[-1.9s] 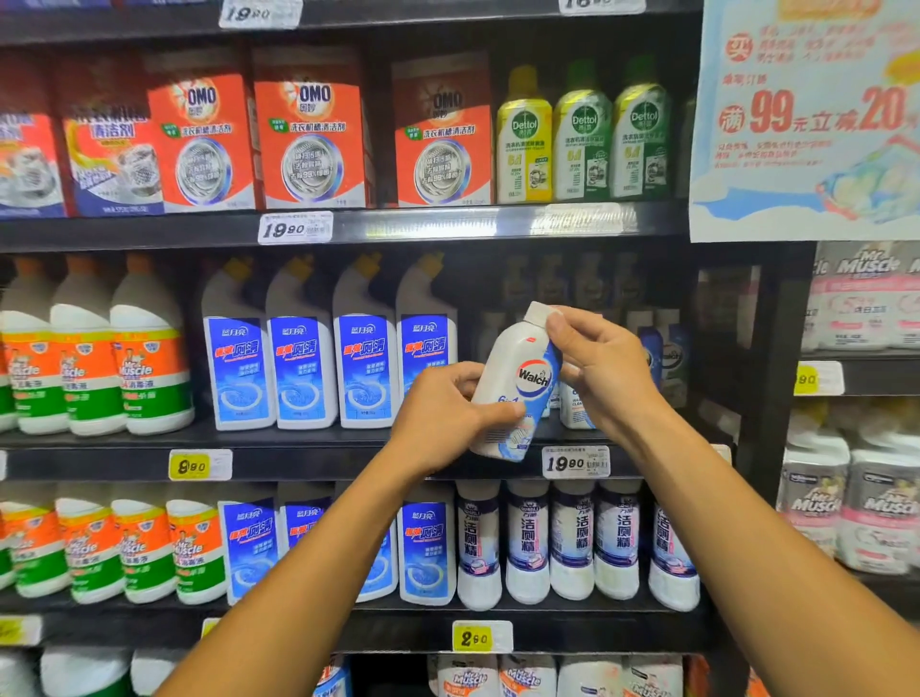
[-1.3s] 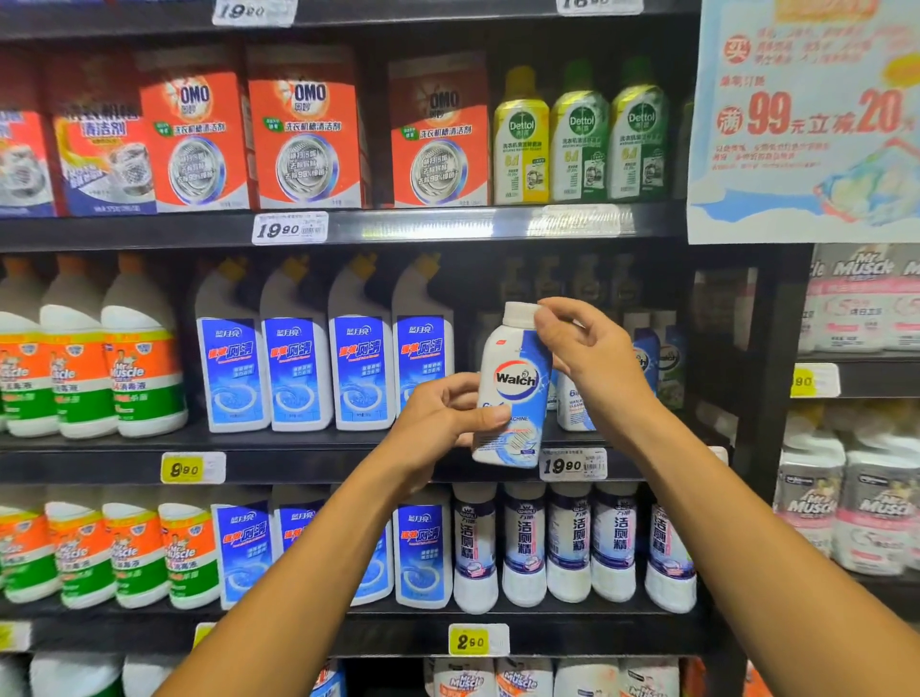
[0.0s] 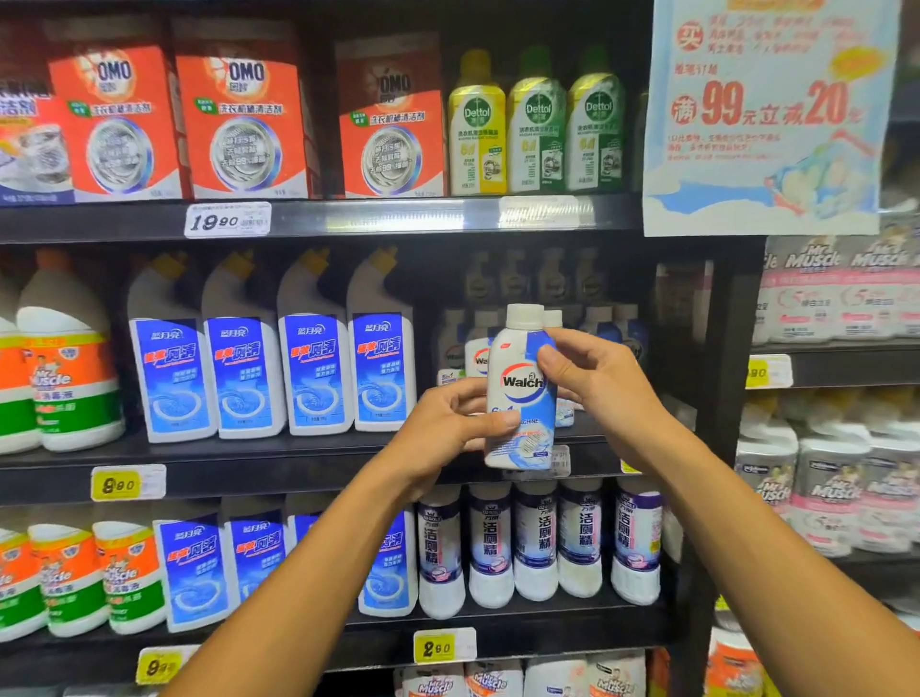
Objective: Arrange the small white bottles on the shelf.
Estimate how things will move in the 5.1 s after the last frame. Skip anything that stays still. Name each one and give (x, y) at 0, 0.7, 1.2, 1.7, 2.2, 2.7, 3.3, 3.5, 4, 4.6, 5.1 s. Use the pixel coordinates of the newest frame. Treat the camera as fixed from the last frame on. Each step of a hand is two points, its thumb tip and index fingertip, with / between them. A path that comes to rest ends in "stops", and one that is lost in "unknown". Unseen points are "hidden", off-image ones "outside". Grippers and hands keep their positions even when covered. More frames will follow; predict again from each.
small white and blue Walch bottle: (522, 389) (627, 367) (625, 368) (623, 367) (617, 369) (616, 368) (610, 367) stops
small white and blue Walch bottle: (483, 349) (483, 349) (483, 349) (483, 349) (483, 349) (483, 349) (488, 367) (490, 367) (479, 342) (442, 409) (441, 409)
left hand: (522, 420)/(523, 392) (606, 382)/(609, 353) (620, 403)/(621, 369) (602, 393)/(588, 354) (544, 408)/(542, 376) (534, 395)/(524, 363) (498, 390)/(478, 369) (494, 390)/(475, 372) (481, 376)/(454, 342) (442, 440)/(427, 409) (443, 440)/(437, 411)
right hand: (542, 347)/(529, 338) (636, 345)/(625, 349) (630, 380)/(645, 349) (625, 375)/(653, 340) (616, 386)/(645, 350) (616, 376)/(654, 336) (614, 362)/(633, 324) (626, 364)/(647, 322) (589, 337)/(596, 302) (454, 357)/(443, 340) (451, 327)/(437, 328)

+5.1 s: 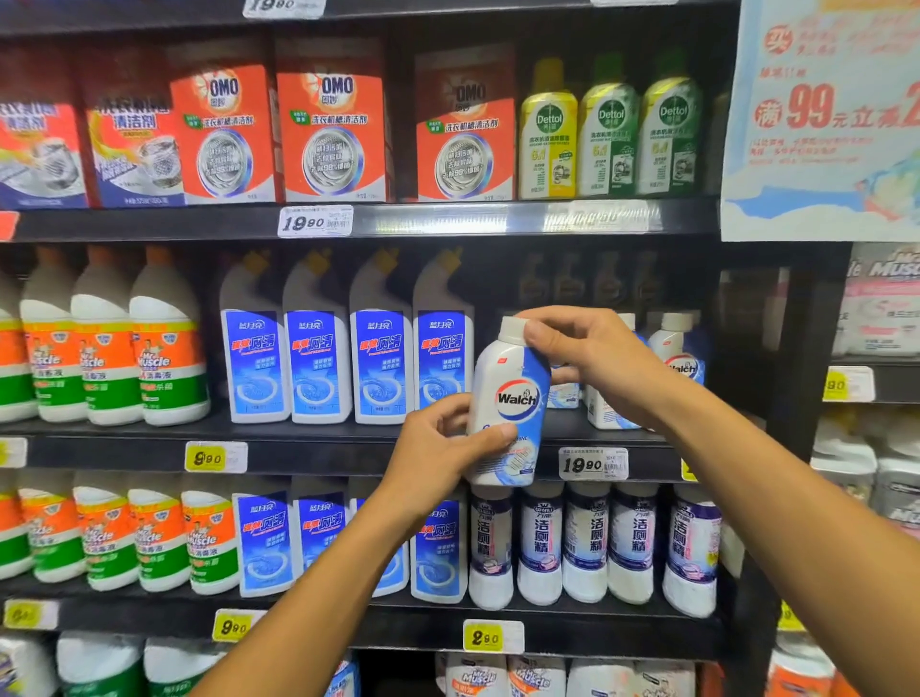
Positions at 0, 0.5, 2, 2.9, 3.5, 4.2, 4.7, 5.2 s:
small white and blue Walch bottle: (510, 404) (510, 396) (505, 399) (490, 382) (505, 375) (536, 364) (551, 340) (542, 347)
left hand: (512, 434)/(504, 406) (509, 419)/(509, 398) (506, 425)/(505, 405) (475, 398)/(509, 386) (496, 396)/(496, 372) (531, 356)/(523, 355) (544, 320)/(540, 324) (589, 401)/(557, 352)
right hand: (523, 326)/(507, 327) (516, 311)/(512, 321) (517, 321)/(510, 309) (479, 358)/(490, 339) (531, 358)/(519, 334) (555, 322)/(543, 342) (567, 293)/(555, 316) (557, 313)/(556, 314)

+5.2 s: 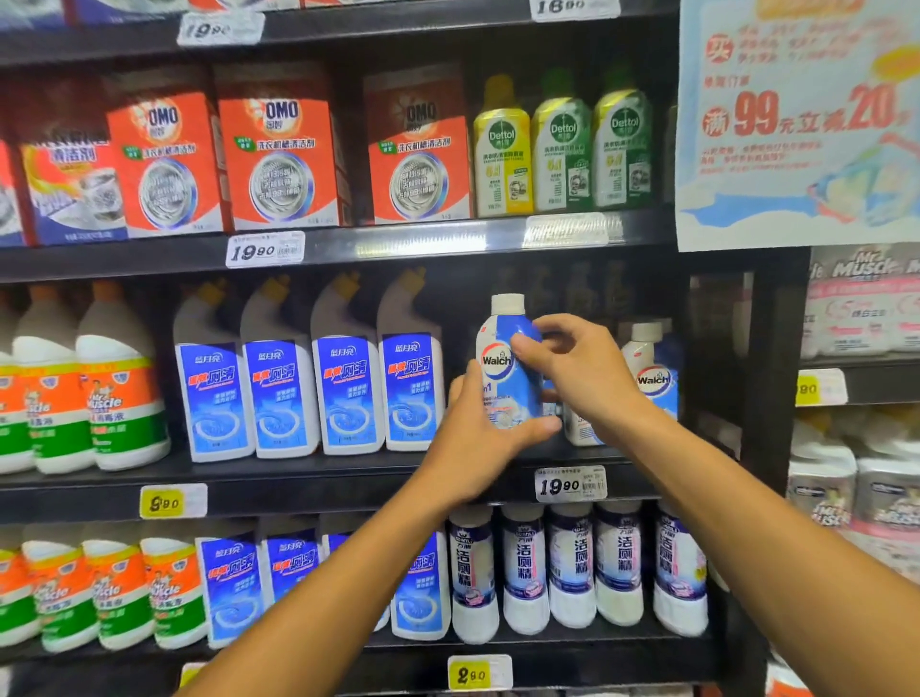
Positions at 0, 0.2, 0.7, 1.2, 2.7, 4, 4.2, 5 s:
small white and blue Walch bottle: (507, 368) (489, 381) (486, 396) (501, 376) (535, 392) stops
left hand: (555, 424)/(522, 372) (506, 415)/(499, 385) (471, 428)/(507, 391) (505, 404)/(481, 362) (531, 423)/(519, 397) (535, 418)/(532, 394) (530, 419)/(529, 394) (534, 419)/(501, 383)
right hand: (519, 333)/(520, 333) (535, 329)/(515, 326) (497, 350)/(498, 333) (505, 347)/(502, 336) (653, 403)/(667, 378) (647, 401)/(661, 378) (646, 404)/(660, 379) (660, 408)/(680, 374)

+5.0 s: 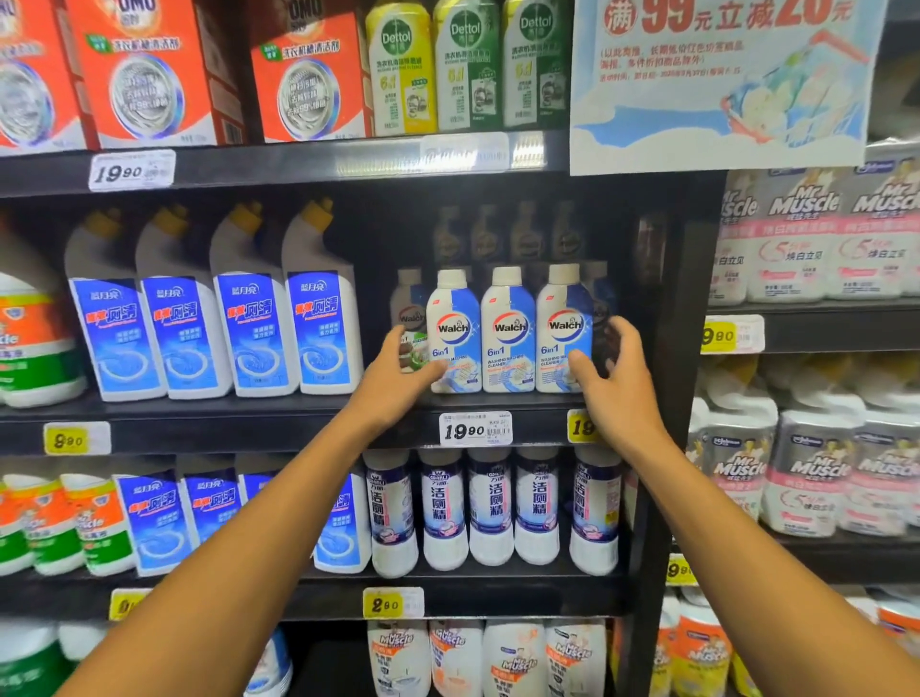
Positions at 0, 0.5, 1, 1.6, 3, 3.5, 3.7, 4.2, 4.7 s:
white toilet cleaner bottle with purple label: (391, 510) (391, 510) (387, 512) (392, 515) (362, 633) (349, 620) (323, 606) (298, 561) (289, 556)
left hand: (444, 364)/(418, 327) (358, 508)/(365, 491) (284, 589)/(291, 576) (304, 559)/(313, 547) (324, 679)/(360, 642) outside/(351, 679) outside/(329, 652) (270, 650)/(267, 595) (259, 646)/(268, 591)
right hand: (574, 355)/(602, 320) (497, 489)/(490, 480) (367, 473)/(402, 468) (363, 470)/(394, 480) (346, 514)/(344, 529) (305, 514)/(306, 518) (249, 546)/(253, 516) (236, 489)/(279, 497) (240, 469)/(281, 488)

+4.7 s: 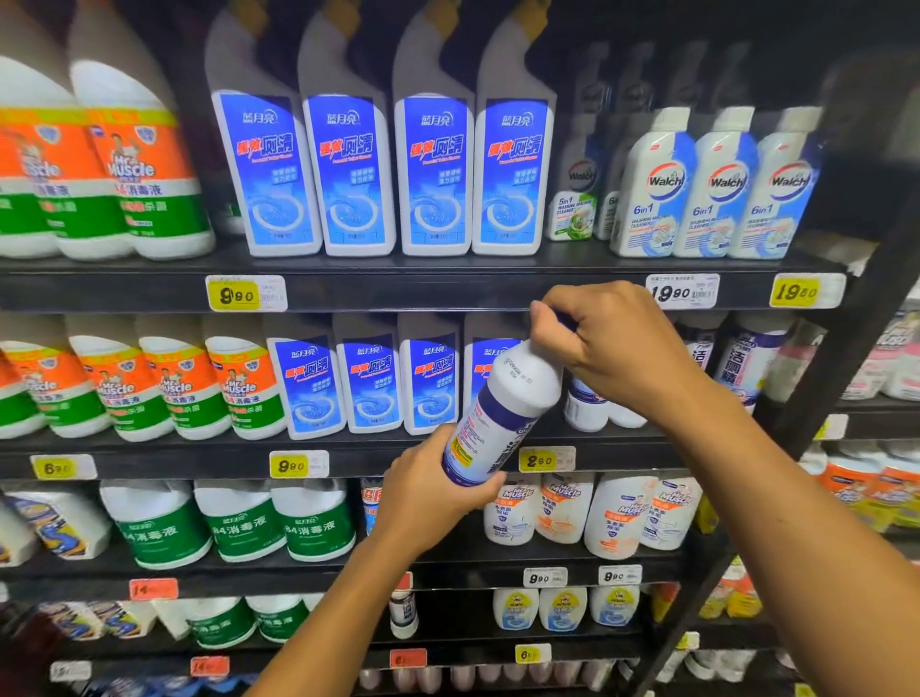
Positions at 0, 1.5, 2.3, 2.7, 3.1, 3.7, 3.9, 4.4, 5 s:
white toilet cleaner bottle with purple label: (497, 410) (470, 431) (533, 454) (587, 466) (614, 462) (636, 436) (622, 404) (579, 449) (559, 397)
left hand: (506, 482)/(480, 441) (490, 489)/(494, 449) (556, 485)/(559, 492) (613, 456)/(637, 493) (679, 518)/(596, 495) (671, 526)/(639, 469) (660, 492)/(609, 434) (615, 504)/(590, 475) (579, 416)/(546, 391)
right hand: (524, 311)/(547, 335) (475, 406)/(454, 339) (525, 309)/(514, 337) (555, 361)/(552, 382) (594, 355)/(574, 368) (624, 332)/(611, 336) (617, 296)/(627, 310) (576, 399)/(570, 359) (554, 350)/(570, 330)

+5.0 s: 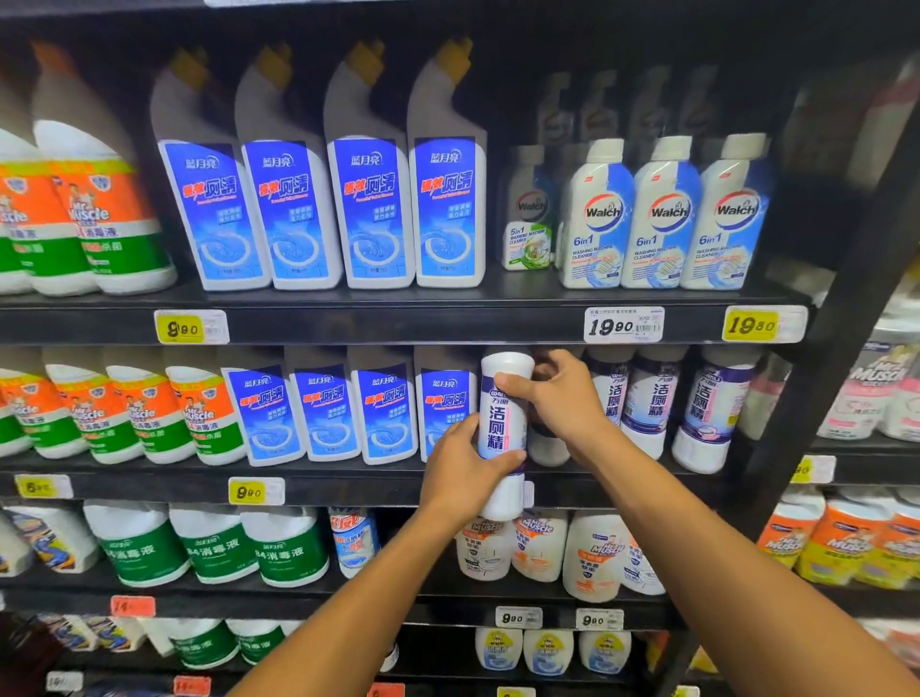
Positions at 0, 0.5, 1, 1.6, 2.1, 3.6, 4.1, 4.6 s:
white toilet cleaner bottle with purple label: (503, 431) (505, 412) (508, 408) (503, 402) stops
white toilet cleaner bottle with purple label: (548, 417) (548, 417) (548, 417) (559, 403) (558, 403) (564, 494) (601, 555) (590, 490)
left hand: (523, 452)/(496, 423) (530, 430)/(498, 411) (520, 435)/(476, 390) (519, 427)/(473, 379) (557, 438)/(522, 404) (584, 565)/(558, 517) (615, 638)/(574, 566) (599, 579)/(562, 514)
right hand: (495, 383)/(515, 363) (505, 374)/(526, 372) (515, 376)/(543, 383) (550, 366)/(568, 383) (541, 358)/(584, 389) (548, 455)/(566, 429) (597, 446)/(585, 449) (584, 354)/(618, 385)

